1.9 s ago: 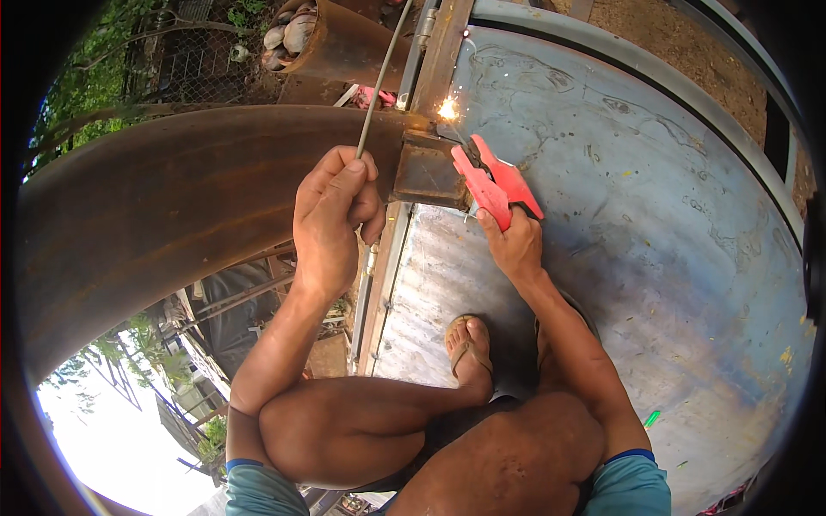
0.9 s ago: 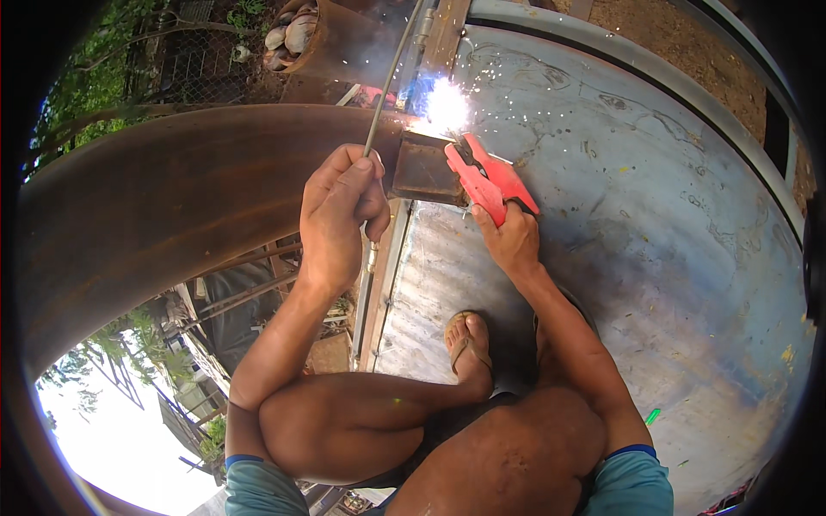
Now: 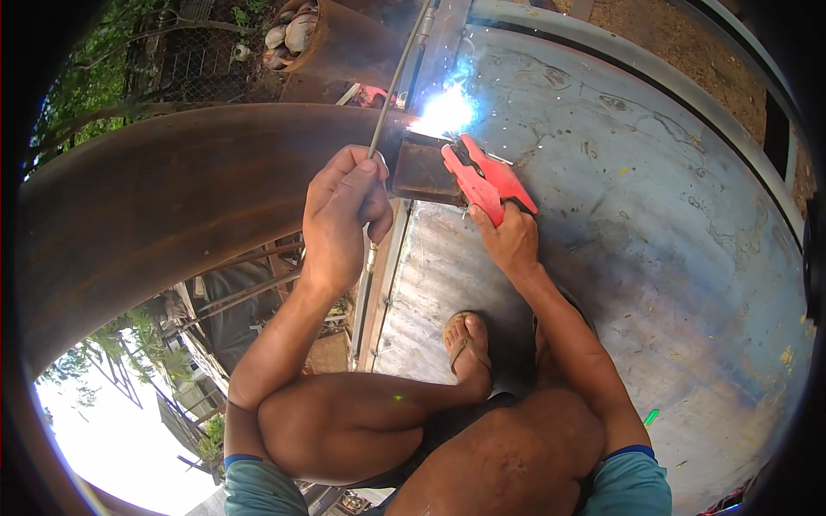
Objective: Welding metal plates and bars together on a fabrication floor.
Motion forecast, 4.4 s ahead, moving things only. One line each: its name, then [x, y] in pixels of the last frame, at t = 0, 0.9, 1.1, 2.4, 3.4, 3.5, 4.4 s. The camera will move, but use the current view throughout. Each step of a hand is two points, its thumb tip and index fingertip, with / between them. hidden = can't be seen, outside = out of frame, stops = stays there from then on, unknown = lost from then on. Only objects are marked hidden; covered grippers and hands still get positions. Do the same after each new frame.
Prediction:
red electrode holder: [488, 181] [731, 313] [741, 368] outside outside outside outside
thin spare welding rod: hidden [528, 176] [559, 199] [401, 457] outside outside hidden
right hand: [473, 210]/[497, 211] [715, 327]/[712, 336] [723, 384]/[717, 392] outside outside outside outside

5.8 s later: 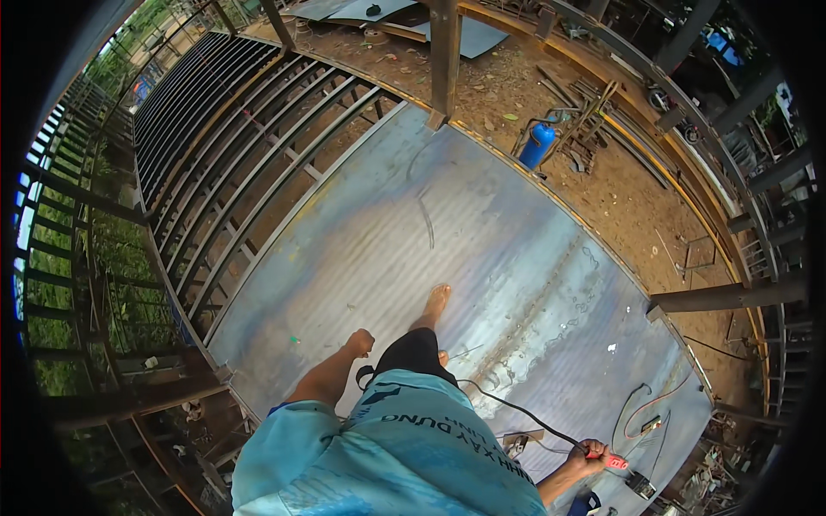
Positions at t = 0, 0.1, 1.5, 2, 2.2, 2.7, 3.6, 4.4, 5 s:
red electrode holder: [612, 461] [623, 463] [578, 201] [469, 209] [392, 209] [434, 249] [482, 295] [446, 126] [429, 122]
rusty flat metal bar: [356, 464] [356, 464] [356, 464] [356, 464] [356, 464] [356, 464] hidden [342, 248] [366, 151]
left hand: [369, 354]/[369, 348] [377, 344]/[377, 338] [416, 395]/[416, 396] [367, 389]/[371, 386] [371, 416]/[375, 412] [393, 440]/[395, 446] [387, 402]/[390, 405] [340, 269]/[338, 273] [359, 149]/[359, 152]
right hand: [610, 446]/[602, 456] [623, 449]/[614, 458] [566, 231]/[571, 237] [470, 236]/[479, 240] [400, 229]/[410, 233] [406, 257]/[413, 262] [487, 320]/[491, 325] [445, 127]/[445, 142] [427, 124]/[433, 127]

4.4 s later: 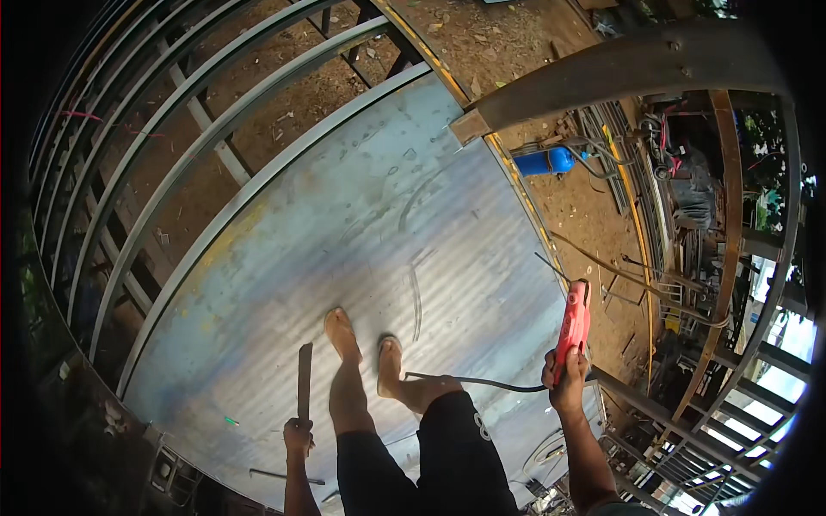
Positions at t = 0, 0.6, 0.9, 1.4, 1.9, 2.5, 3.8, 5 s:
red electrode holder: [573, 325] [466, 145] [467, 143] [463, 128] [467, 127] [455, 114] [450, 108] [451, 108]
rusty flat metal bar: [305, 390] [340, 164] [406, 109] [391, 82] [429, 93] [424, 95] stops
left hand: [309, 422]/[307, 426] [332, 178]/[330, 187] [388, 111]/[382, 118] [382, 85]/[378, 90] [423, 130]/[420, 135] stops
right hand: [579, 348]/[558, 360] [468, 155]/[472, 159] [466, 151]/[471, 149] [462, 135]/[468, 138] [465, 134]/[470, 139] [453, 124]/[461, 122] [447, 119]/[458, 113] [450, 118]/[459, 111]

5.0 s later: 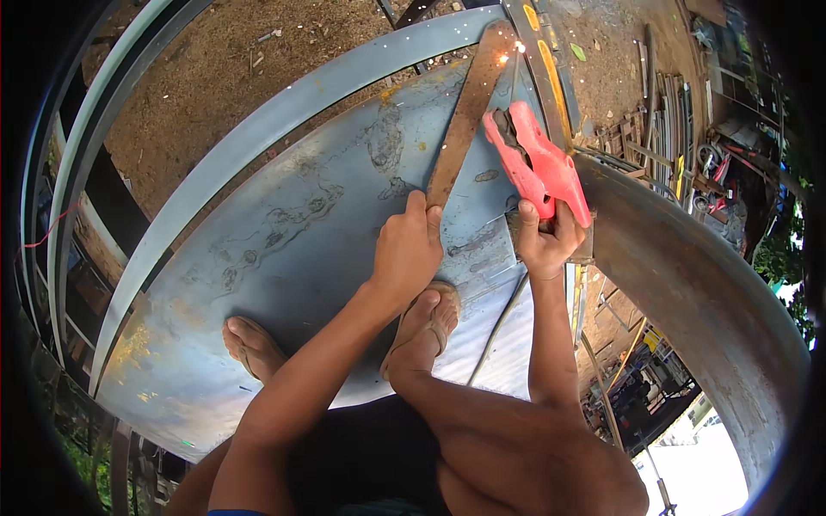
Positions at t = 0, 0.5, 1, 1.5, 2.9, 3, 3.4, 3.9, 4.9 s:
red electrode holder: [537, 163] [538, 150] [540, 158] [536, 151] [539, 155] [538, 153] [537, 147] [537, 146] [553, 294]
rusty flat metal bar: [463, 132] [460, 129] [460, 129] [459, 129] [459, 127] [458, 127] [456, 130] [456, 128] [384, 210]
left hand: [436, 210]/[423, 213] [434, 210]/[420, 214] [434, 209]/[420, 215] [433, 207]/[420, 216] [435, 210]/[422, 214] [434, 210]/[423, 215] [434, 211]/[421, 214] [433, 211]/[421, 214] [312, 284]/[298, 284]
right hand: [522, 196]/[554, 180] [521, 189]/[553, 175] [525, 197]/[556, 177] [518, 190]/[550, 174] [523, 195]/[553, 181] [523, 194]/[552, 180] [520, 187]/[551, 176] [521, 186]/[552, 174] [533, 326]/[556, 313]

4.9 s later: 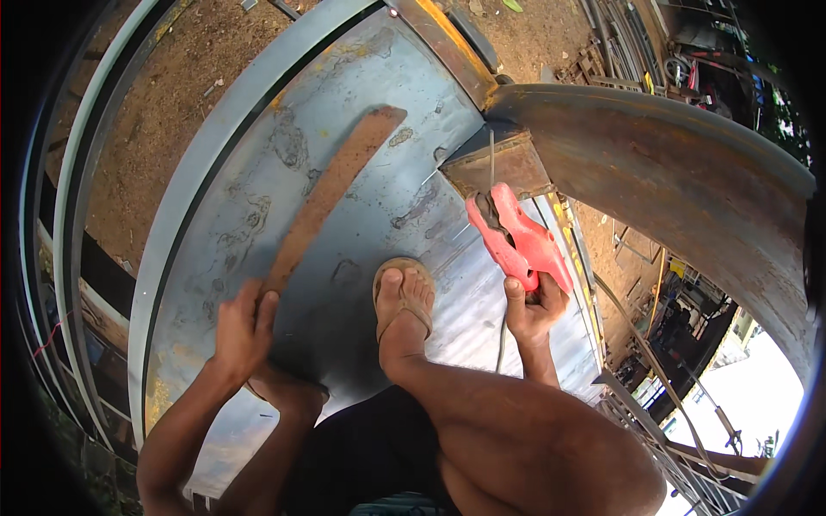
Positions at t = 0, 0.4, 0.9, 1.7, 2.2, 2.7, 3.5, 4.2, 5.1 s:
red electrode holder: [519, 237] [532, 247] [538, 268] [544, 271] [550, 274] [546, 274] [744, 332] [527, 78] [574, 348]
rusty flat metal bar: [320, 206] [380, 202] [422, 196] [448, 209] [397, 196] [296, 199] [186, 264] [150, 247] [125, 197]
left hand: [272, 294]/[263, 297] [323, 272]/[313, 261] [375, 284]/[373, 288] [430, 295]/[423, 299] [382, 214]/[367, 191] [212, 285]/[223, 232] [146, 320]/[153, 290] [70, 327]/[74, 285] [66, 244]/[81, 211]
right hand: [507, 277]/[531, 257] [523, 288]/[542, 269] [530, 310]/[548, 289] [534, 311]/[560, 283] [538, 316]/[560, 292] [535, 317]/[553, 295] [695, 403]/[673, 384] [529, 126]/[533, 127] [535, 401]/[567, 377]

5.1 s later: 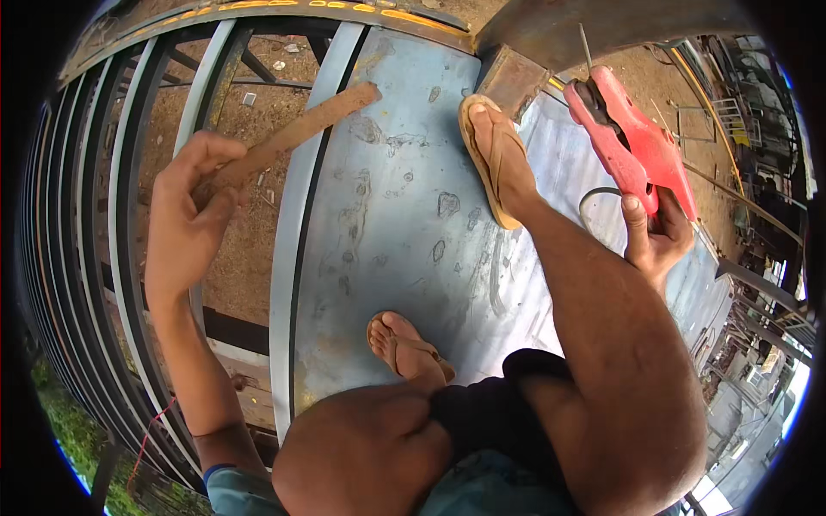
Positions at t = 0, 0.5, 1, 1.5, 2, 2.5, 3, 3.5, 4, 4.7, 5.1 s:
red electrode holder: [629, 142] [616, 212] [624, 205] [641, 207] [581, 202] [533, 125] [542, 117] [536, 119] [524, 101] [521, 95] [524, 103]
rusty flat metal bar: [284, 139] [382, 15] outside [503, 21] [341, 132] [375, 152] [382, 144] [402, 157] [413, 156] stops
left hand: [227, 191]/[247, 154] outside outside outside/[475, 9] [225, 130]/[241, 175] [271, 176]/[293, 191] [297, 166]/[319, 164] [328, 181]/[337, 178] [339, 179]/[346, 177] stops
right hand: [629, 194]/[647, 177] [619, 250]/[630, 234] [627, 235]/[635, 223] [641, 232]/[646, 223] [586, 228]/[601, 201] [544, 156]/[556, 138] [554, 145]/[564, 126] [549, 146]/[558, 132] [537, 125]/[549, 115] [535, 119]/[546, 111] [538, 128]/[547, 115]

